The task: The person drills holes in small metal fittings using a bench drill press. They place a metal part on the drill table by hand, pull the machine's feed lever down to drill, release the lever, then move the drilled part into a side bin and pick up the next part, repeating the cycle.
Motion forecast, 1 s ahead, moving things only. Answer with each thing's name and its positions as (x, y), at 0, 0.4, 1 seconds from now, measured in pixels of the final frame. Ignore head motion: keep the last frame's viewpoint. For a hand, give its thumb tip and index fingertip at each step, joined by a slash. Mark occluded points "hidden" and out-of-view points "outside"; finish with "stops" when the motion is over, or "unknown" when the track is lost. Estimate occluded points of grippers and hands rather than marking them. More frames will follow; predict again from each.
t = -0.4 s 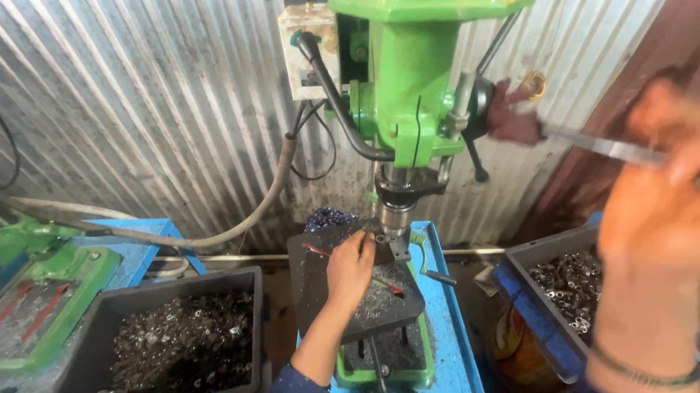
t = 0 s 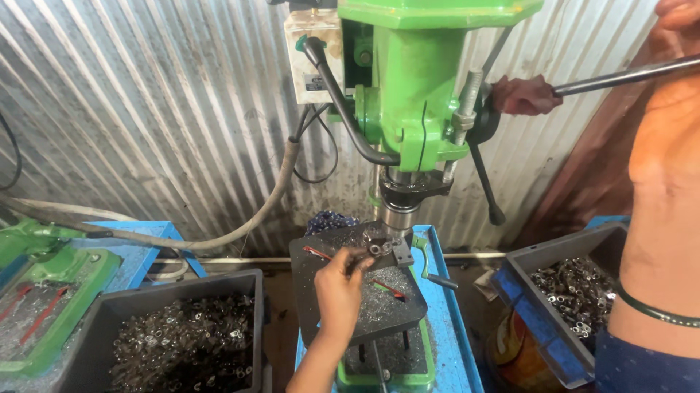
right hand: (694, 87)/(662, 100) (685, 89)/(658, 102) (699, 100)/(670, 113)

